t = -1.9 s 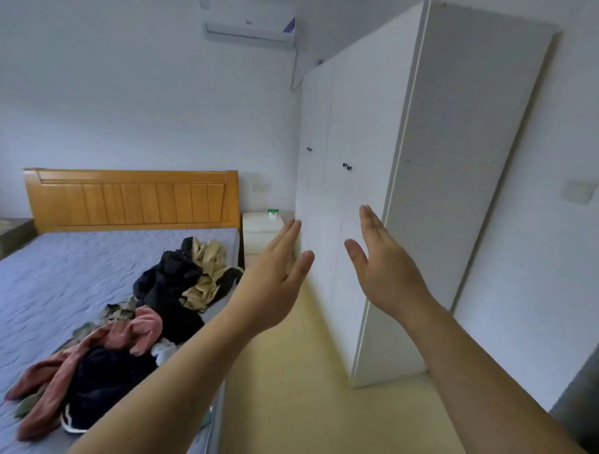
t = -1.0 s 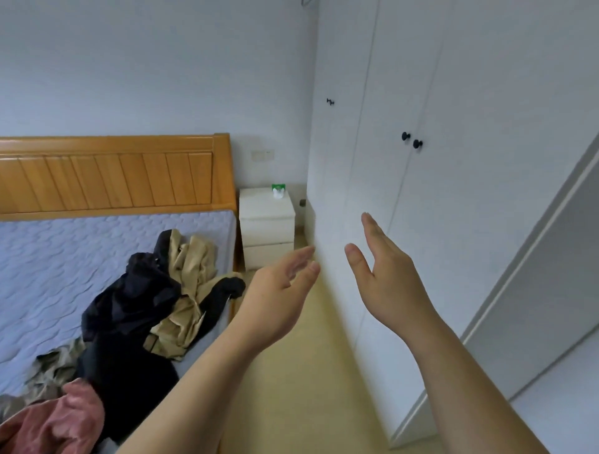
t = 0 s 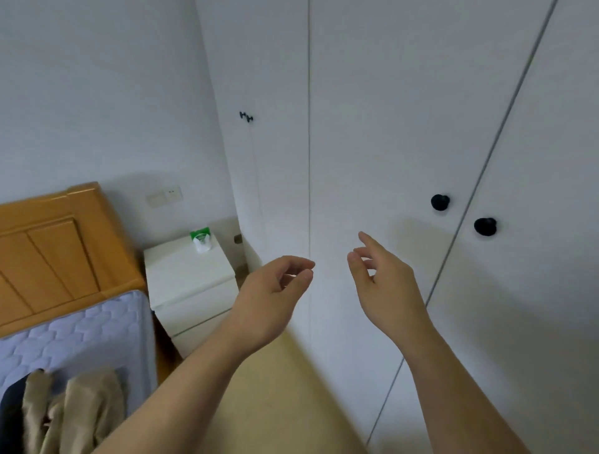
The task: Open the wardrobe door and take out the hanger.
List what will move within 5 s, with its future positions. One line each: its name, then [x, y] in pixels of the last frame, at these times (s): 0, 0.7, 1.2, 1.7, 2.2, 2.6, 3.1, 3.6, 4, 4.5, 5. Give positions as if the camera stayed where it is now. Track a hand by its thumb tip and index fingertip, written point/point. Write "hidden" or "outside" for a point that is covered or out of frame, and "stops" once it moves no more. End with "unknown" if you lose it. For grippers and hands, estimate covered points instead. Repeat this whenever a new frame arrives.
white wardrobe door (left-hinged): [388, 192] [388, 192] [387, 169] [373, 181] [347, 198] [311, 207] [263, 196] [248, 179] [241, 174] stops
white wardrobe door (right-hinged): [529, 271] [529, 271] [529, 271] [529, 271] [529, 271] [529, 271] [529, 271] [529, 271] [529, 271] [529, 271] outside
left hand: [306, 269]/[315, 265] [395, 214]/[401, 213] [436, 203]/[449, 194] [384, 223]/[392, 216] [330, 254]/[334, 231] [268, 246]/[268, 252] [188, 227]/[198, 228] [159, 208]/[167, 196] [174, 206]/[178, 198] [354, 234]/[369, 236] [387, 238]/[409, 242]
right hand: [354, 253]/[359, 233] [434, 227]/[440, 226] [442, 238]/[455, 240] [410, 232]/[430, 224] [354, 242]/[355, 242] [283, 244]/[275, 249] [204, 226]/[206, 219] [170, 206]/[177, 194] [205, 209]/[207, 199] [399, 251]/[402, 237] [446, 221]/[481, 205]

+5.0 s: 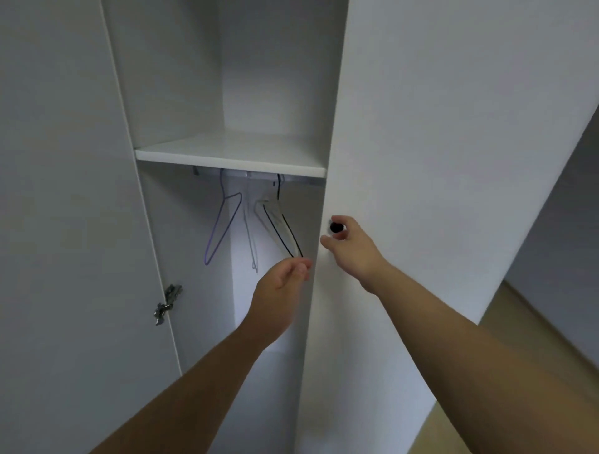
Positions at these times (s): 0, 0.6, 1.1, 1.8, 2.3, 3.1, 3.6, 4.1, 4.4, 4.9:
white wardrobe door (right-hinged): [440, 220] [411, 249] [436, 274] outside outside [513, 291] stops
beige wire hanger: hidden hidden hidden [378, 240] [378, 240] [378, 240] [378, 240] [375, 230] [374, 228] [396, 239]
left hand: [297, 265]/[311, 261] [315, 256]/[313, 237] [363, 273]/[386, 290] [583, 393]/outside outside [428, 335]/[440, 345] [307, 310]/[318, 313] [315, 285]/[325, 289] [316, 286]/[325, 289] [317, 300]/[324, 303]
right hand: [323, 235]/[332, 218] [340, 254]/[337, 241] [396, 285]/[379, 293] outside outside [502, 390]/[499, 413] [380, 309]/[378, 319] [391, 266]/[406, 260] [390, 256]/[388, 253] [418, 270]/[410, 268]

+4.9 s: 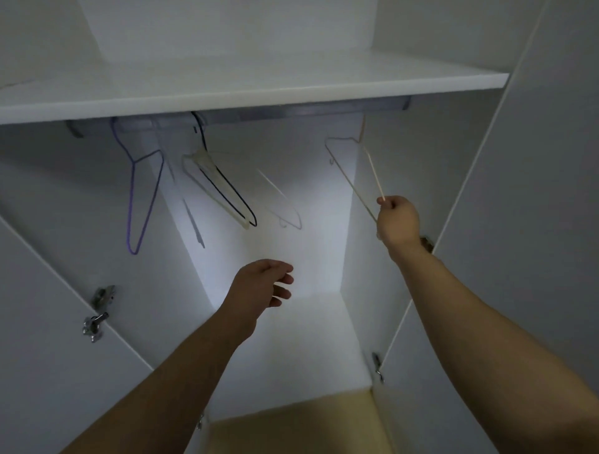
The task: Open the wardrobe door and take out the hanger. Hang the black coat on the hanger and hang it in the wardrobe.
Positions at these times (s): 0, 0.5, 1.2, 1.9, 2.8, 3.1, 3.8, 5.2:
beige wire hanger: [360, 171] [409, 311] [431, 372] outside hidden hidden hidden hidden
left hand: [282, 268]/[291, 269] [380, 299]/[385, 297] [451, 353]/[430, 359] outside outside outside unknown
right hand: [390, 203]/[380, 202] [447, 371]/[438, 381] outside outside unknown

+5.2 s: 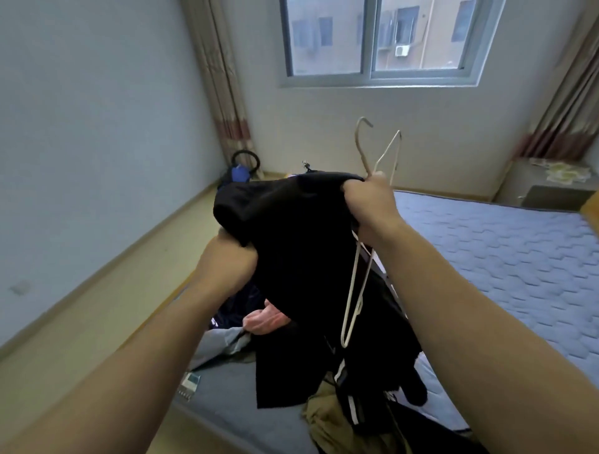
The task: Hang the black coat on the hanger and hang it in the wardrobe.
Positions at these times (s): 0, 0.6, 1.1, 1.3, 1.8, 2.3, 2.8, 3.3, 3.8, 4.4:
beige wire hanger: [370, 229] [313, 243] [330, 281] [274, 308] [220, 308] [222, 250] [252, 264] [249, 328] [208, 377] [206, 393]
black coat with striped sleeves: [314, 267] [294, 311] [244, 334] [229, 341] [180, 375] [218, 376] [222, 366] [176, 377] [155, 435] outside
left hand: [248, 243]/[246, 250] [287, 261]/[282, 256] [197, 212]/[208, 216] [188, 230]/[190, 233] [147, 254]/[152, 262] [164, 291]/[178, 290] [164, 274]/[169, 294] [99, 259]/[127, 270] [60, 333]/[57, 327] [104, 320]/[107, 311]
right hand: [347, 194]/[346, 186] [275, 197]/[283, 184] [287, 282]/[298, 254] [239, 289]/[238, 272] [179, 282]/[165, 267] [176, 255]/[177, 235] [213, 280]/[220, 249] [200, 291]/[227, 302] [187, 334]/[197, 371] [175, 346]/[170, 354]

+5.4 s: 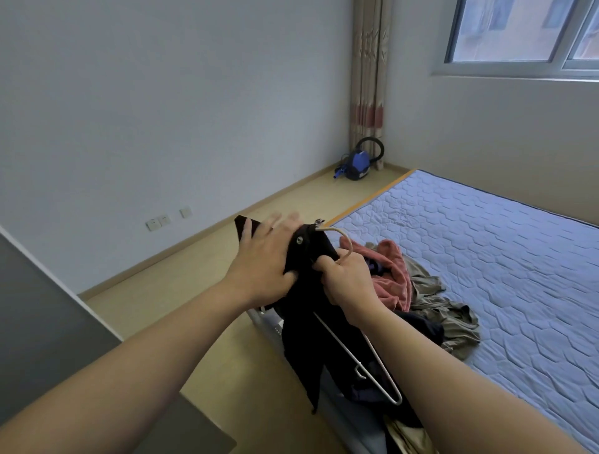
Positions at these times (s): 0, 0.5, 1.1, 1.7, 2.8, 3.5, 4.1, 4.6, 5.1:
beige wire hanger: [332, 309] [337, 304] [307, 297] [284, 306] [225, 274] [217, 278] [220, 267] [221, 267] [214, 231]
black coat with striped sleeves: [314, 323] [308, 326] [281, 337] [299, 315] [265, 329] [269, 331] [277, 332] [267, 322] [268, 324]
left hand: [294, 271]/[298, 234] [337, 260]/[295, 262] [313, 260]/[279, 269] [288, 266]/[284, 251] [209, 239]/[212, 242] [198, 245]/[188, 267] [224, 235]/[199, 259] [229, 237]/[209, 261] [240, 223]/[234, 237]
right hand: [316, 261]/[315, 270] [342, 258]/[331, 257] [310, 332]/[322, 304] [316, 207]/[303, 199] [296, 279]/[294, 278] [312, 196]/[328, 206] [327, 260]/[339, 222] [341, 220]/[339, 222] [243, 271]/[248, 273]

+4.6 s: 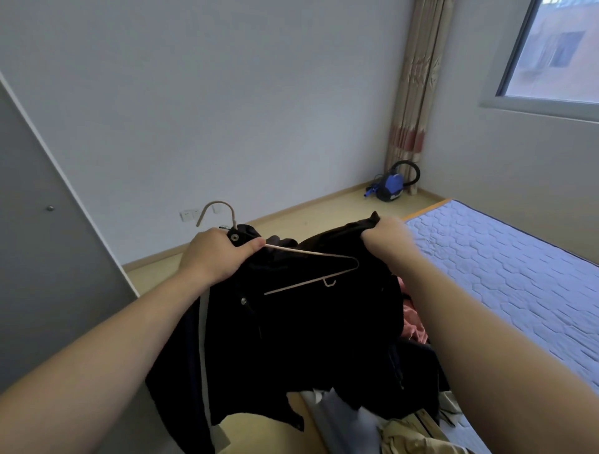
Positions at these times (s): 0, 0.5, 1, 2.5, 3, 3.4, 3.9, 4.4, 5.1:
beige wire hanger: [253, 262] [252, 228] [250, 239] outside outside outside hidden hidden hidden
black coat with striped sleeves: [285, 323] [287, 324] [278, 315] outside outside outside outside outside outside
left hand: [264, 236]/[241, 255] [275, 225]/[267, 237] [257, 249]/[256, 238] outside outside outside outside outside outside
right hand: [370, 237]/[368, 238] [273, 269]/[276, 273] [296, 253]/[305, 247] outside outside outside outside outside outside

